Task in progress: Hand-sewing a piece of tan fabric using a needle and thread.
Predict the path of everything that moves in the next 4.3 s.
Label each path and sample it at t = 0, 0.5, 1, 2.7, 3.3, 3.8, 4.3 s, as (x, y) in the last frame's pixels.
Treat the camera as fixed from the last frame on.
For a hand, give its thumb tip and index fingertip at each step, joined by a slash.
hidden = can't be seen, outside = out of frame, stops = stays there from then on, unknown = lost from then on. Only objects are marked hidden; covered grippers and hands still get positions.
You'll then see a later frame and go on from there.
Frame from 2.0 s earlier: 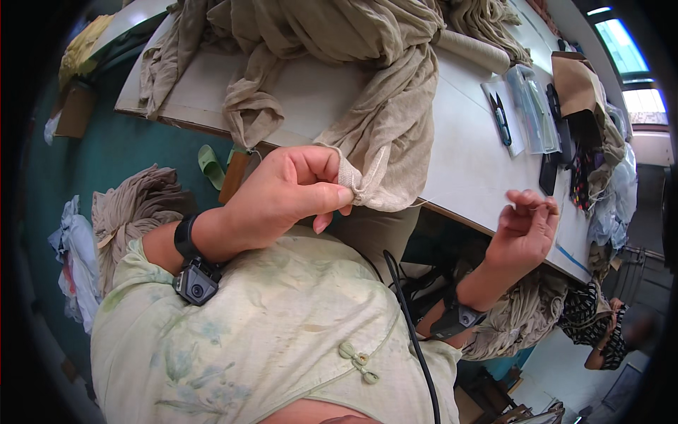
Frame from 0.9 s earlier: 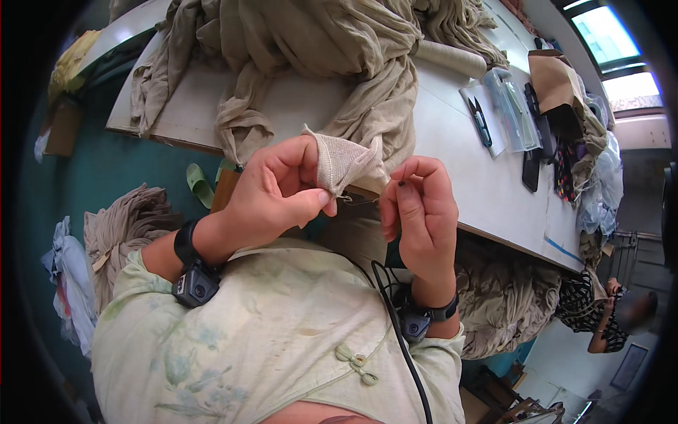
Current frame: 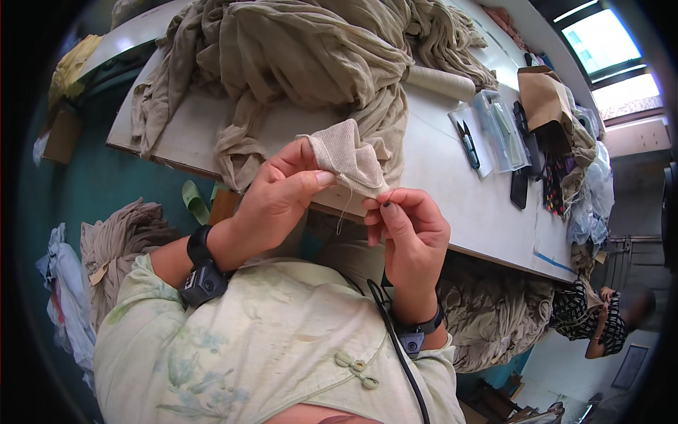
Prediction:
tan fabric garment: (371, 127) (369, 148) (367, 155) (366, 170) stops
sewing needle with pale thread: (376, 201) (367, 225) (379, 235) (358, 248) stops
left hand: (328, 177)/(346, 158) (337, 197)/(356, 198) (337, 215)/(338, 207) (338, 215)/(350, 220) (342, 226)/(350, 226) unknown
right hand: (386, 204)/(379, 195) (377, 227)/(374, 216) (387, 232)/(383, 227) (364, 256)/(358, 241) (370, 257)/(365, 251) stops

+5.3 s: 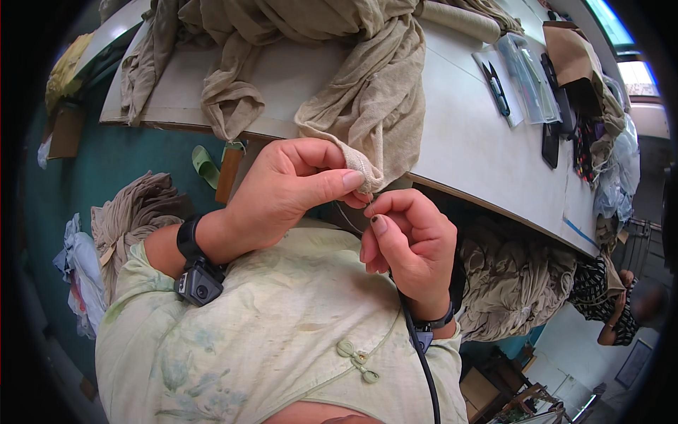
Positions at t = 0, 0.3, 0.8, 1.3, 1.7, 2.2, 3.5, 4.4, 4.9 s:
tan fabric garment: (376, 105) (376, 106) (376, 106) (377, 106) (378, 104) (376, 105) (392, 87) (384, 89) (385, 92)
black and blue thread snips: (497, 89) (497, 89) (497, 89) (497, 89) (497, 89) (497, 89) (496, 85) (424, 201) (414, 200)
sewing needle with pale thread: (371, 206) (371, 206) (370, 202) (370, 199) (369, 196) (369, 197) hidden (367, 179) (366, 192)

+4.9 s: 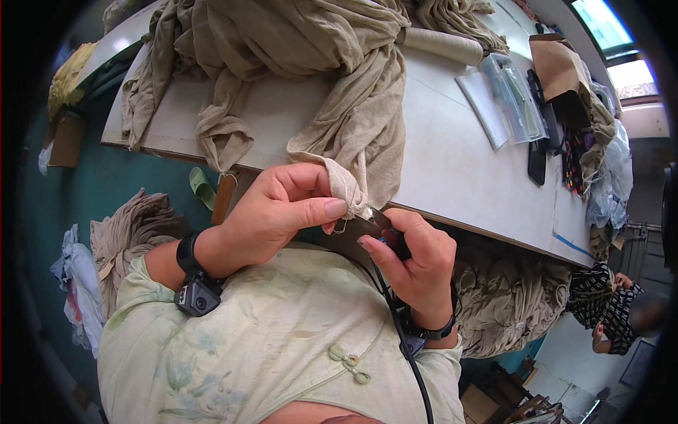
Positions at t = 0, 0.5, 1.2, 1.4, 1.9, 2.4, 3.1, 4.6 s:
tan fabric garment: (360, 129) (360, 130) (362, 127) (361, 127) (353, 130) (347, 138) (351, 139) (357, 136)
black and blue thread snips: (383, 232) (376, 232) (466, 147) (463, 146) (463, 157) stops
sewing needle with pale thread: (343, 224) (346, 224) (363, 218) (368, 217) (382, 212) (577, 256) (367, 249) (358, 237)
left hand: (335, 207)/(350, 198) (339, 212)/(345, 213) (331, 191)/(338, 191) (336, 193)/(345, 192) (340, 215)/(344, 214) (329, 220)/(331, 227) (339, 229)/(339, 229) (339, 238)/(338, 232)
right hand: (363, 242)/(381, 217) (357, 244)/(372, 222) (458, 147)/(472, 140) (459, 146)/(471, 137) (389, 206)/(392, 202) (595, 271)/(597, 266) (379, 262)/(374, 250) (361, 242)/(370, 227)

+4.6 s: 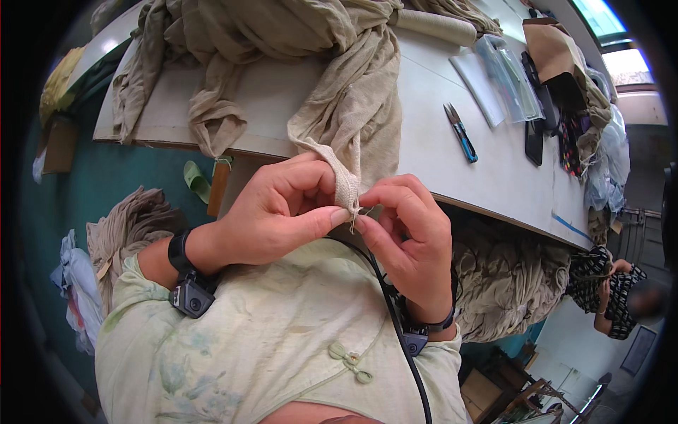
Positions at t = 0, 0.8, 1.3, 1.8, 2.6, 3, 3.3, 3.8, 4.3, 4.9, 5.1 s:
sewing needle with pale thread: (358, 215) (363, 208) (477, 219) (600, 226) (355, 242) (356, 237) (355, 236) (356, 232) (381, 228) (370, 225) (359, 225)
left hand: (339, 216)/(337, 210) (331, 223)/(328, 214) (330, 219)/(321, 211) (323, 225)/(332, 214) (338, 224)/(341, 215) (341, 225)/(338, 217) (343, 223)/(342, 217) (332, 225)/(340, 216) (338, 229)/(322, 220) (338, 223)/(327, 216) (341, 227)/(332, 219)
right hand: (362, 220)/(370, 205) (379, 207)/(381, 197) (514, 196)/(495, 189) (607, 248)/(607, 238) (372, 250)/(364, 243) (373, 248)/(365, 242) (369, 245)/(363, 238) (375, 229)/(397, 200) (400, 224)/(400, 220) (384, 227)/(386, 215) (367, 222)/(371, 216)

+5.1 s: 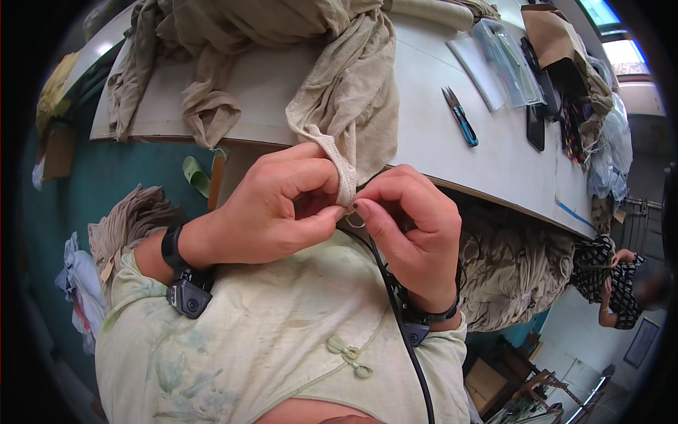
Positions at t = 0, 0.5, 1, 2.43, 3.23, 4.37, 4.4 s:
sewing needle with pale thread: (355, 210) (601, 150) (400, 220) (360, 214) (357, 211) (359, 203) (361, 204)
left hand: (337, 213)/(327, 205) (331, 213)/(322, 206) (330, 205)/(340, 197) (337, 192)/(340, 188) (336, 189)/(342, 185) (342, 196)/(347, 191) (343, 196)/(346, 190)
right hand: (364, 206)/(367, 200) (651, 215)/(655, 208) (415, 201)/(414, 188) (370, 225)/(371, 216) (361, 225)/(363, 215) (368, 202)/(376, 188) (371, 200)/(380, 186)

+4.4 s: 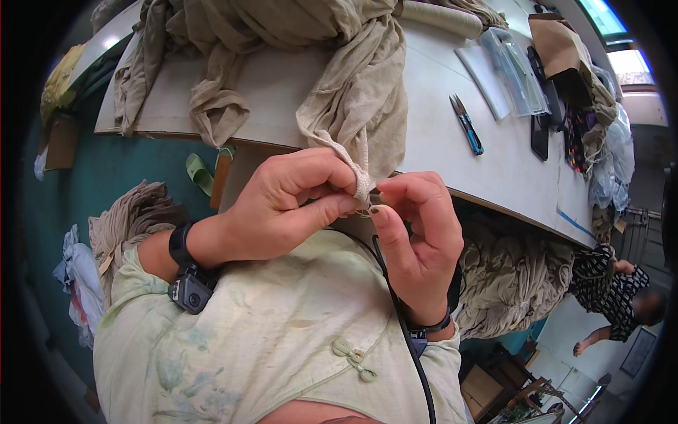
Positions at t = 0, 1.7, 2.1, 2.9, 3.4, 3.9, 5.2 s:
tan fabric garment: (358, 102) (360, 96) (363, 95) (364, 95) (372, 96) (372, 94) (361, 80)
black and blue thread snips: (466, 125) (466, 125) (479, 124) (381, 196) (459, 136) (494, 141) (493, 135)
sewing needle with pale thread: (369, 209) (442, 59) (370, 167) (356, 179) (368, 164) (358, 145) (414, 185)
left hand: (351, 200)/(354, 194) (324, 179)/(332, 180) (337, 157)/(340, 161) (347, 171)/(350, 172) (328, 149)/(335, 151) (322, 134)/(327, 135) (327, 163)/(338, 160)
right hand: (379, 205)/(388, 191) (461, 83)/(474, 75) (478, 125)/(484, 132) (380, 217)/(388, 217) (449, 157)/(447, 149) (480, 143)/(489, 129) (361, 170)/(358, 158)

